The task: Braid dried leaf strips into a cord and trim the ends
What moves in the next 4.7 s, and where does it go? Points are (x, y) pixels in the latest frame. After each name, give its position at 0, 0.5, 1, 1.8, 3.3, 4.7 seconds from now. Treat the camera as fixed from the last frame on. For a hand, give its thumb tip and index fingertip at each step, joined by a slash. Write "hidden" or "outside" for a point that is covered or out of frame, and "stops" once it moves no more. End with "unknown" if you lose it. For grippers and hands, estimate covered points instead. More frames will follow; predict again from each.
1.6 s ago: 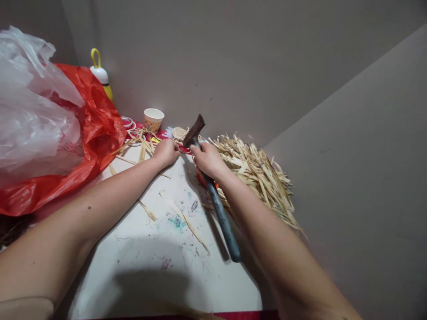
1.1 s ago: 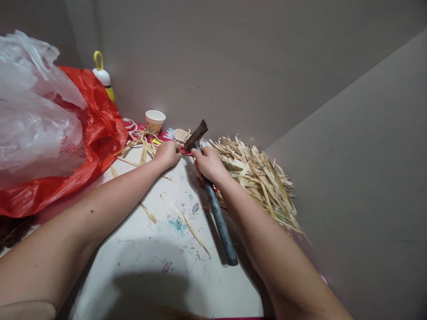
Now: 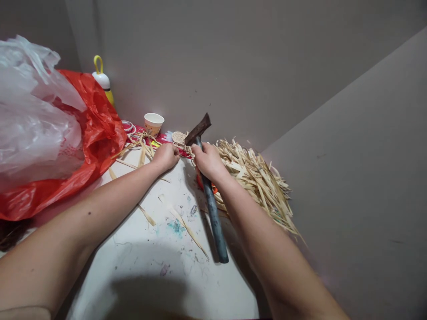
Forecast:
hammer with dark handle: (207, 185) (210, 194) (207, 189) (210, 194) (215, 183) hidden
right hand: (191, 147)/(190, 156) (189, 152)/(190, 160) (191, 149)/(190, 157) (190, 151)/(190, 158) (201, 139)/(200, 149) unknown

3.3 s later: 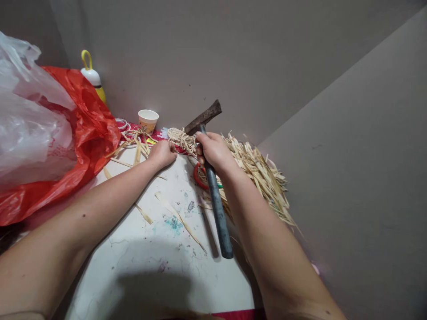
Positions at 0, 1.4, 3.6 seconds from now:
hammer with dark handle: (211, 178) hidden (213, 187)
left hand: (174, 155)/(175, 155) (175, 154)/(174, 155) (171, 150)/(176, 143)

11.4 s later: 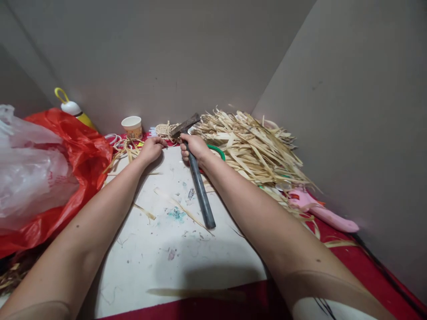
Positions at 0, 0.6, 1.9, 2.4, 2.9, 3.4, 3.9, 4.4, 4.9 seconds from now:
hammer with dark handle: (195, 169) (197, 169) (191, 167) (193, 165) (196, 175) (195, 173) (197, 167) (196, 162) (198, 159)
left hand: (161, 148)/(167, 148) (161, 149)/(167, 149) (164, 152)/(162, 153) (156, 147)/(157, 143) (155, 147)/(156, 143) (156, 148)/(156, 143) (156, 148)/(157, 142) (158, 147)/(158, 143) (163, 148)/(163, 143)
right hand: (181, 136)/(183, 142) (184, 135)/(186, 140) (166, 136)/(170, 146) (169, 134)/(171, 144) (168, 140)/(171, 148) (170, 143)/(173, 151) (171, 138)/(174, 147) (172, 128)/(176, 139) (177, 121)/(180, 132)

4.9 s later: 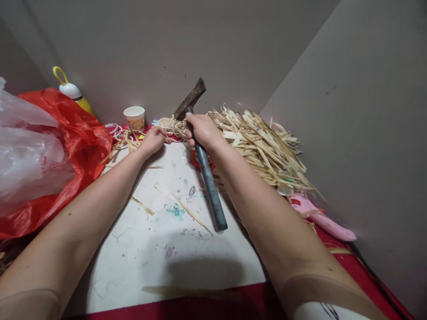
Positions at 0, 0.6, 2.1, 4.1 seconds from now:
hammer with dark handle: (202, 156) (200, 161) (191, 153) (199, 167)
right hand: (184, 113)/(187, 125) (180, 122)/(181, 132) (156, 92)/(156, 104) (167, 130)/(173, 139)

